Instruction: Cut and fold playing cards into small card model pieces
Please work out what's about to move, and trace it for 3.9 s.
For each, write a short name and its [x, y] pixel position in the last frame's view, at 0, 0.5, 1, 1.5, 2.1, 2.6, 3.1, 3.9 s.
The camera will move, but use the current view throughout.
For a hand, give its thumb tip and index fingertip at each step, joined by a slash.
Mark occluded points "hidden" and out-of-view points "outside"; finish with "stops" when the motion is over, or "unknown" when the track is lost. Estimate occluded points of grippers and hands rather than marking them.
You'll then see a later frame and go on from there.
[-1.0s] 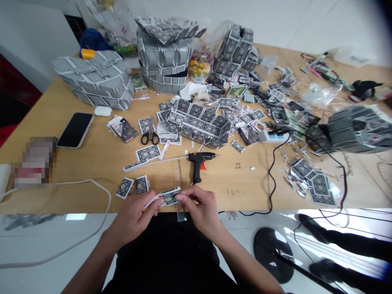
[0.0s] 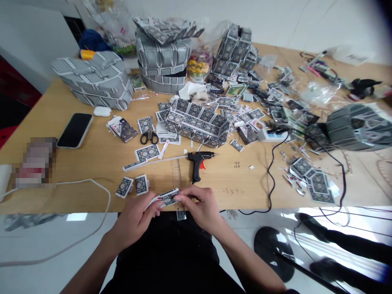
folded patterned playing-card piece: [165, 198] [163, 197] [163, 195] [158, 207] [161, 214] [162, 216] [171, 212] [166, 208]
left hand: [161, 201]/[157, 212] [158, 199]/[159, 209] [158, 197]/[159, 206] [163, 205]/[164, 205] [156, 211]/[162, 202] [157, 212]/[161, 201] unknown
right hand: [174, 196]/[174, 201] [169, 204]/[175, 201] [171, 207]/[176, 201] [169, 229]/[165, 213] [177, 223]/[177, 217] [177, 221]/[182, 217] [179, 219]/[183, 215] [174, 218]/[185, 200]

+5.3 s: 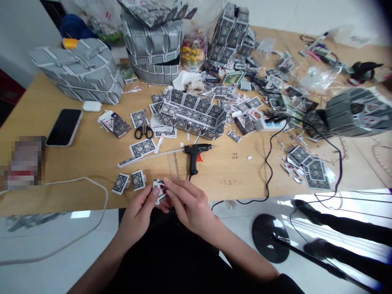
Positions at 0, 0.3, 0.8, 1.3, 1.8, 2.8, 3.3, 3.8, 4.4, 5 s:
folded patterned playing-card piece: [160, 192] [157, 190] [160, 194] [164, 193] [168, 190] [182, 111] stops
left hand: [161, 189]/[167, 191] [149, 190]/[165, 190] [161, 194]/[165, 192] [156, 198]/[160, 197] [163, 210]/[163, 197] [145, 220]/[145, 226] stops
right hand: [172, 195]/[161, 180] [164, 201]/[158, 192] [165, 196]/[167, 193] [168, 194]/[168, 185] [167, 201]/[171, 177] [183, 117]/[182, 111] [183, 118]/[181, 112] [184, 118]/[181, 111] [184, 122]/[177, 110] [178, 119]/[180, 111]

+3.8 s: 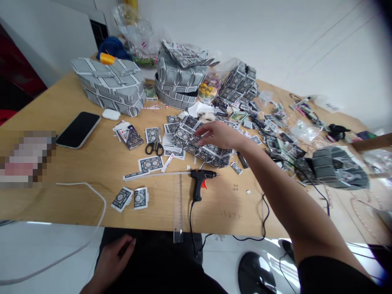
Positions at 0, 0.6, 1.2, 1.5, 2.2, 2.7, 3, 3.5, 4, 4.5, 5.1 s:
folded patterned playing-card piece: [195, 139] [193, 140] [193, 138] [191, 138] [191, 144] [187, 141] [187, 142] [185, 143] hidden hidden hidden
left hand: [135, 241]/[133, 248] [135, 240]/[132, 249] [134, 240]/[132, 249] [134, 241]/[132, 249] [174, 249]/[170, 258] [183, 139]/[187, 133] [182, 141]/[184, 135] [182, 141]/[185, 135] [138, 169]/[144, 167] [117, 212]/[130, 187] [118, 193]/[128, 188]
right hand: [197, 144]/[195, 137] [195, 147]/[190, 135] [190, 142]/[192, 135] [189, 143]/[191, 136] [189, 153]/[188, 139] [181, 153]/[190, 138] [179, 152]/[188, 142] [180, 152]/[189, 145] [182, 160]/[187, 140] [142, 210]/[131, 192] [154, 205]/[149, 194]

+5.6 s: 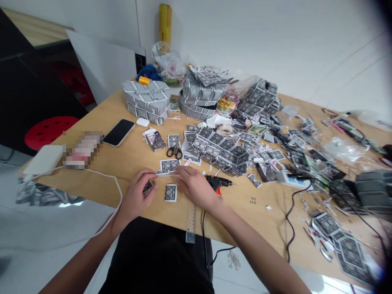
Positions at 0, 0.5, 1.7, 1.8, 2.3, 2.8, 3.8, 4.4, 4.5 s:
folded black-suit playing card: [148, 188] [148, 188] [147, 187] [146, 186] [142, 181] [150, 188] [169, 196] [177, 202] [176, 202]
red diamonds playing card: [169, 166] [172, 162] [189, 171] [190, 174] [185, 189] [185, 187] [185, 185] [187, 190] [187, 190]
left hand: [154, 183]/[157, 178] [154, 185]/[157, 181] [147, 190]/[157, 179] [146, 189]/[156, 178] [147, 179]/[147, 175] [153, 183]/[149, 182] [180, 197]/[177, 207] [183, 207]/[179, 216] [183, 207]/[178, 216]
right hand: [178, 180]/[172, 174] [176, 166]/[174, 166] [190, 172]/[189, 171] [188, 176]/[189, 176] [192, 189]/[189, 178] [171, 202]/[174, 187] [190, 192]/[187, 188] [188, 196]/[185, 201] [187, 197]/[184, 206]

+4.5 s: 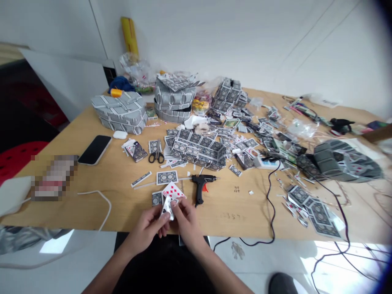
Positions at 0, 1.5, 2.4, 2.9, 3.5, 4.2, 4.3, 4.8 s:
folded black-suit playing card: [167, 208] [166, 215] [161, 202] [161, 202] [145, 187] [148, 182] stops
red diamonds playing card: [173, 194] [178, 201] [175, 194] [175, 193] [172, 193] [172, 209] [172, 208] [172, 205]
left hand: [170, 213]/[168, 223] [173, 215]/[161, 217] [162, 206]/[164, 194] [161, 206]/[167, 194] [144, 192]/[136, 182] [161, 201]/[160, 188] [163, 199]/[162, 190] [164, 202]/[166, 195]
right hand: [172, 201]/[172, 211] [169, 212]/[169, 219] [171, 203]/[174, 222] [172, 203]/[172, 221] [172, 202]/[172, 194] [174, 198]/[170, 208] [174, 199]/[171, 203] [175, 203]/[175, 196]

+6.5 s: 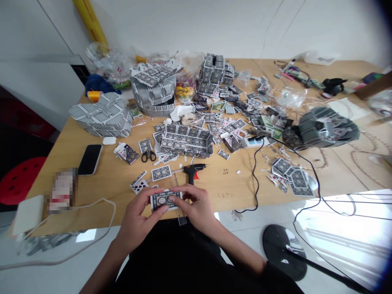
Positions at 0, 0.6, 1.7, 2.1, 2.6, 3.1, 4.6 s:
left hand: [164, 205]/[163, 191] [163, 207]/[160, 187] [160, 205]/[160, 192] [160, 204]/[162, 192] [159, 203]/[161, 194] [158, 202]/[160, 197] [155, 200]/[156, 201]
right hand: [169, 198]/[168, 191] [166, 205]/[165, 194] [164, 206]/[165, 193] [165, 205]/[166, 186] [166, 204]/[165, 190] [169, 202]/[164, 195] [169, 203]/[162, 203]

